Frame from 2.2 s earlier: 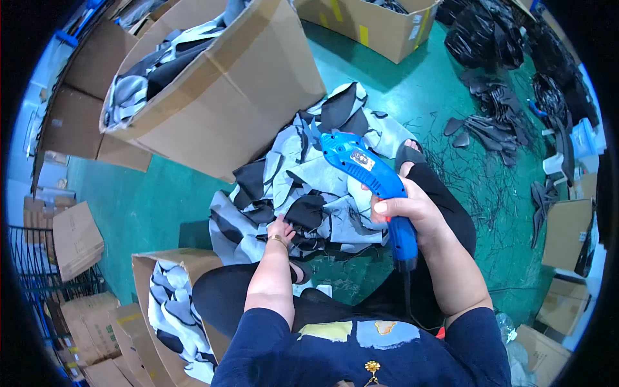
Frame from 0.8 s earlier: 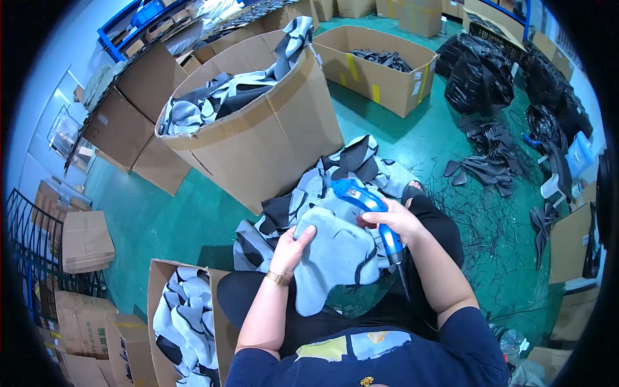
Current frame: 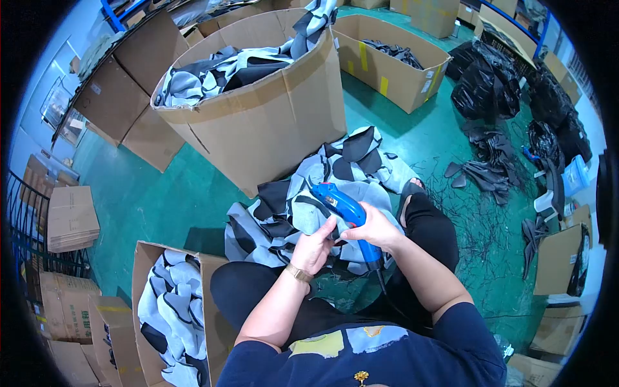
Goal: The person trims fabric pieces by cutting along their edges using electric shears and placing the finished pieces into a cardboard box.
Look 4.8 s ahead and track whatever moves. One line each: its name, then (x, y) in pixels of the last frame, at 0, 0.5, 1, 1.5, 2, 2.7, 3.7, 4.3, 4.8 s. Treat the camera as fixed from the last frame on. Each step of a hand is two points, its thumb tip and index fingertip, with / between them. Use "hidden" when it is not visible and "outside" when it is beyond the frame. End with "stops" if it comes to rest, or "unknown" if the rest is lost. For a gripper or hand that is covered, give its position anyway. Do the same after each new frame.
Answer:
blue electric shears: (350, 209) (356, 208) (373, 245) (366, 251) (369, 249) (372, 244) (369, 243) (369, 254) (368, 242)
gray fabric piece with black trim: (317, 219) (326, 230) (289, 219) (283, 223) (285, 224) (292, 226) (294, 231) (296, 235) (304, 240)
left hand: (329, 216)/(332, 206) (330, 221)/(331, 211) (303, 221)/(296, 208) (297, 225)/(290, 212) (302, 229)/(296, 216) (310, 240)/(303, 225) (282, 219)/(285, 207) (289, 225)/(290, 214) (306, 239)/(308, 234)
right hand: (342, 236)/(347, 216) (351, 234)/(352, 212) (375, 273)/(374, 246) (369, 279)/(368, 254) (371, 277)/(370, 253) (374, 270)/(369, 247) (369, 271)/(367, 244) (373, 282)/(369, 255) (369, 270)/(365, 244)

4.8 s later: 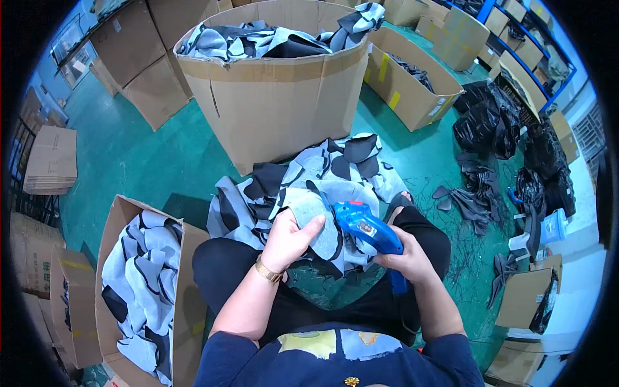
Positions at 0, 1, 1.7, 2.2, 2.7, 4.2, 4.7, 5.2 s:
blue electric shears: (379, 234) (386, 238) (383, 251) (382, 251) (376, 242) (378, 242) (380, 244) (379, 218)
gray fabric piece with black trim: (320, 221) (313, 221) (317, 230) (321, 236) (323, 222) (318, 232) (318, 235) (329, 239)
left hand: (324, 219)/(325, 215) (314, 208)/(316, 192) unknown
right hand: (377, 261)/(374, 236) (389, 264)/(374, 250) (387, 276)/(371, 263) (386, 276)/(370, 262) (382, 266)/(363, 253) (377, 267)/(377, 242) (383, 269)/(376, 245) (375, 248)/(372, 227)

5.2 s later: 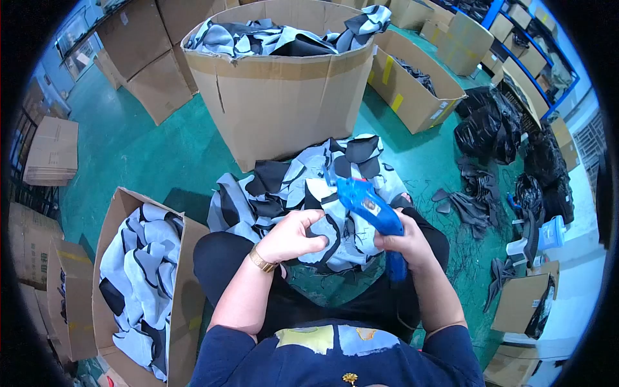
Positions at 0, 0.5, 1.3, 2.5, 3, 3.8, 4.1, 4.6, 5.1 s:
blue electric shears: (381, 216) (360, 207) (369, 241) (377, 231) (368, 197) (377, 237) (378, 236) (378, 198) (354, 199)
gray fabric piece with black trim: (331, 235) (341, 241) (296, 194) (299, 197) (322, 205) (302, 198) (302, 201) (324, 203) (320, 204)
left hand: (323, 241)/(332, 229) (312, 191)/(336, 200) (308, 195)/(304, 185) (314, 208)/(315, 198) (327, 211)/(329, 201) (317, 205)/(313, 194) (320, 209)/(316, 199) (336, 223)/(335, 205) (329, 206)/(327, 194)
right hand: (376, 245)/(374, 224) (354, 237)/(356, 211) (367, 268)/(366, 244) (377, 259)/(371, 236) (354, 225)/(367, 196) (377, 264)/(372, 242) (378, 263)/(374, 238) (367, 225)/(370, 201) (348, 227)/(350, 202)

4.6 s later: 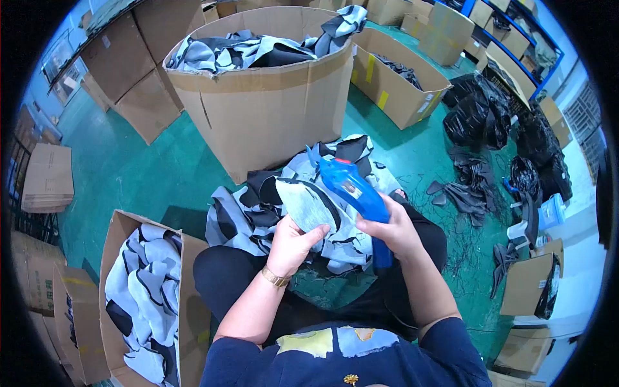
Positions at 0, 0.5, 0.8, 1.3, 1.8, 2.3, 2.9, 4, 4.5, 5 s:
blue electric shears: (366, 199) (342, 202) (380, 234) (377, 253) (372, 233) (342, 205) (368, 243) (373, 237) (374, 240) (382, 221)
gray fabric piece with black trim: (313, 209) (313, 209) (309, 207) (313, 210) (314, 208) (323, 225) (314, 212) (312, 227) (320, 247) (319, 245)
left hand: (327, 228)/(324, 211) (318, 212)/(316, 200) (300, 210)/(302, 200) (308, 216)/(313, 205) (314, 218)/(316, 204) (316, 215)/(322, 209) (298, 209)/(300, 202) (310, 228)/(312, 217) (312, 241)/(319, 225) (309, 219)/(315, 211)
right hand: (357, 227)/(358, 203) (339, 230)/(339, 206) (382, 257)/(368, 244) (382, 277)/(365, 264) (374, 255)/(359, 243) (332, 233)/(341, 204) (368, 271)/(368, 246) (376, 262)/(366, 242) (380, 264)/(367, 244) (381, 249)/(374, 230)

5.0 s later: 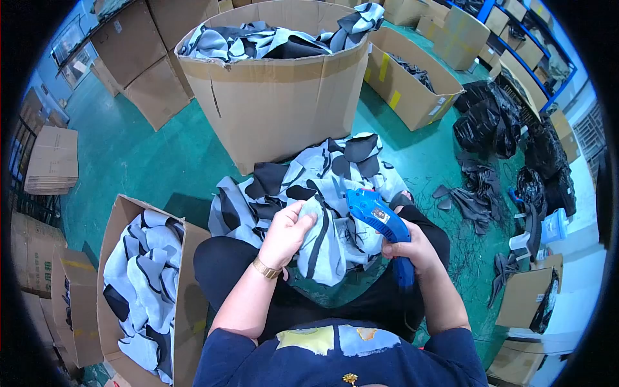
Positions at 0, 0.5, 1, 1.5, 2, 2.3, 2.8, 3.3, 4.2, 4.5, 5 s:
blue electric shears: (389, 223) (373, 242) (384, 233) (410, 182) (415, 172) (418, 169) (396, 180) (375, 204) (358, 195) (368, 195) (371, 233)
gray fabric piece with black trim: (322, 242) (316, 239) (315, 235) (122, 232) (148, 254) stops
gray fabric piece with black trim: hidden hidden hidden hidden hidden (295, 216) (342, 194) (342, 240) (322, 194) (316, 194) (295, 192)
left hand: (316, 215)/(323, 208) (313, 208)/(317, 205) (309, 209)/(314, 205) (100, 280)/(90, 275) (298, 196)/(293, 189) (293, 237)/(288, 220) (344, 206)/(333, 204) (335, 202)/(348, 207) (337, 202)/(338, 194) (330, 198)/(323, 186) (314, 196)/(305, 183)
right hand: (386, 251)/(381, 231) (375, 269)/(368, 248) (382, 258)/(375, 238) (410, 203)/(397, 188) (415, 188)/(404, 180) (418, 183)/(409, 176) (394, 200)/(385, 185) (373, 224)/(363, 204) (349, 223)/(353, 200) (362, 218)/(362, 199) (371, 259)/(370, 237)

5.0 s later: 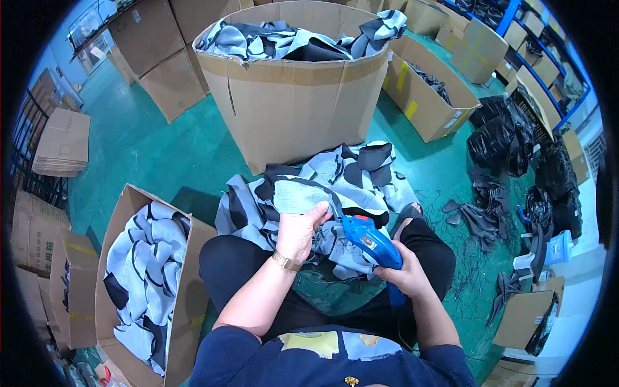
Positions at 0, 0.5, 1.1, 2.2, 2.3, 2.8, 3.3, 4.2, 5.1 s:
blue electric shears: (379, 247) (382, 245) (387, 249) (380, 227) (389, 237) (387, 261) (384, 257) stops
gray fabric piece with black trim: (306, 198) (307, 198) (316, 206) (329, 226) (326, 226) (322, 240) (324, 241) (325, 231) (322, 222)
left hand: (325, 205)/(317, 191) (328, 210)/(319, 194) (330, 225)/(324, 199) (325, 206)/(328, 197) (324, 204)/(328, 193) (328, 211)/(333, 203) (333, 216)/(336, 204) (330, 215)/(330, 197) (320, 210)/(324, 201)
right hand: (377, 273)/(378, 250) (379, 271)/(380, 247) (385, 275)/(382, 251) (374, 253)/(374, 233) (384, 263)/(377, 244) (388, 286)/(374, 269) (384, 282)/(370, 268) (389, 281)/(374, 267) (379, 283)/(382, 256)

